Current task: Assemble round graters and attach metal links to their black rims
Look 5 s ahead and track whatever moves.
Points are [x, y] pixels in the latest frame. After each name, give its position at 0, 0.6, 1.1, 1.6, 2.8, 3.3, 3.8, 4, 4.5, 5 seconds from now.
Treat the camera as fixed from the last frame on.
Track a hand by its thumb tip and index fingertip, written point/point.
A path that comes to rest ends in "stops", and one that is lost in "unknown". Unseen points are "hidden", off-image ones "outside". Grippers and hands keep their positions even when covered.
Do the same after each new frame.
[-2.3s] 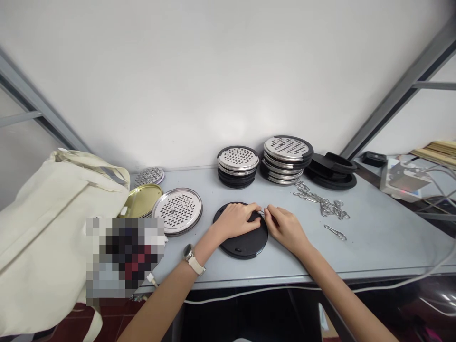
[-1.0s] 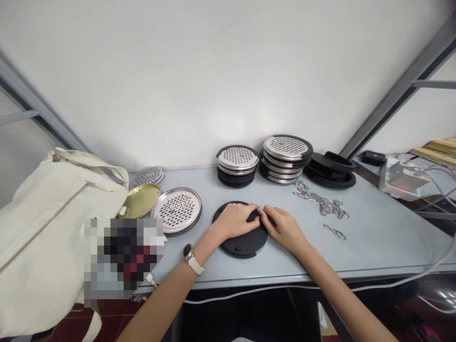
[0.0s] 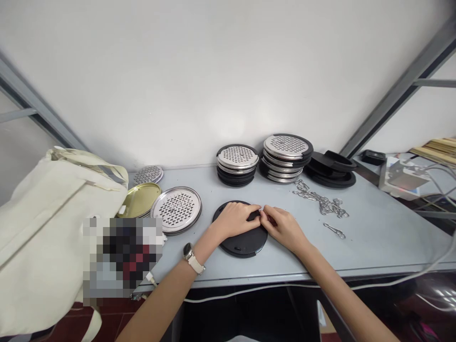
left hand: [261, 218]/[261, 214] [261, 216]/[260, 209] [256, 211]/[258, 211] [255, 210]/[257, 210] [258, 217]/[259, 204] [258, 218]/[260, 213] [257, 218]/[261, 214] [257, 217]/[261, 213] [255, 214]/[253, 208] [256, 219]/[255, 214]
right hand: [262, 214]/[268, 224] [264, 214]/[271, 223] [265, 212]/[272, 222] [270, 207]/[270, 212] [262, 212]/[266, 221] [263, 214]/[265, 222] stops

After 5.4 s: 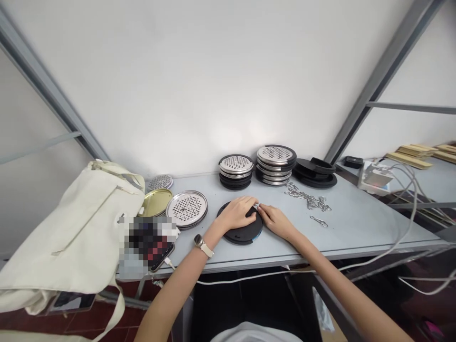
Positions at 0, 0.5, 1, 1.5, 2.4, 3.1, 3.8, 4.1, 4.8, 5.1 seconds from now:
right hand: [258, 208]/[257, 215] [260, 213]/[257, 217] [260, 214]/[258, 219] [261, 216]/[258, 220] [264, 212]/[267, 219] [261, 213]/[258, 217] [262, 215]/[259, 220] [261, 215]/[260, 221] [263, 213]/[263, 220] [266, 210]/[267, 219]

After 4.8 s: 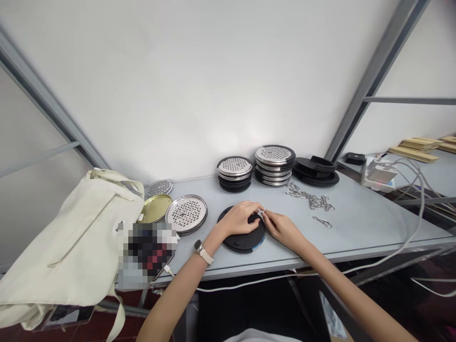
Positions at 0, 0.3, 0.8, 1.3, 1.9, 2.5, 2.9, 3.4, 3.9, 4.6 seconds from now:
left hand: [257, 219]/[264, 213] [256, 218]/[264, 211] [259, 221]/[266, 209] [259, 221]/[269, 215] [258, 219]/[268, 213] [256, 217]/[263, 209] [256, 218]/[255, 214] stops

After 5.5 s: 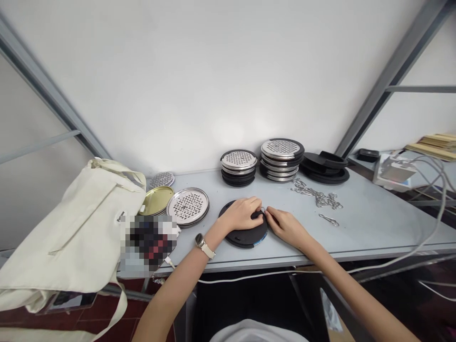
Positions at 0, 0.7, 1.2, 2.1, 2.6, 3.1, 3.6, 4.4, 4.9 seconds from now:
left hand: [262, 216]/[260, 213] [262, 216]/[260, 213] [262, 216]/[263, 211] [262, 216]/[272, 205] [262, 216]/[271, 206] [262, 216]/[271, 206] [262, 215]/[269, 205] [263, 217]/[265, 211] [263, 217]/[265, 213]

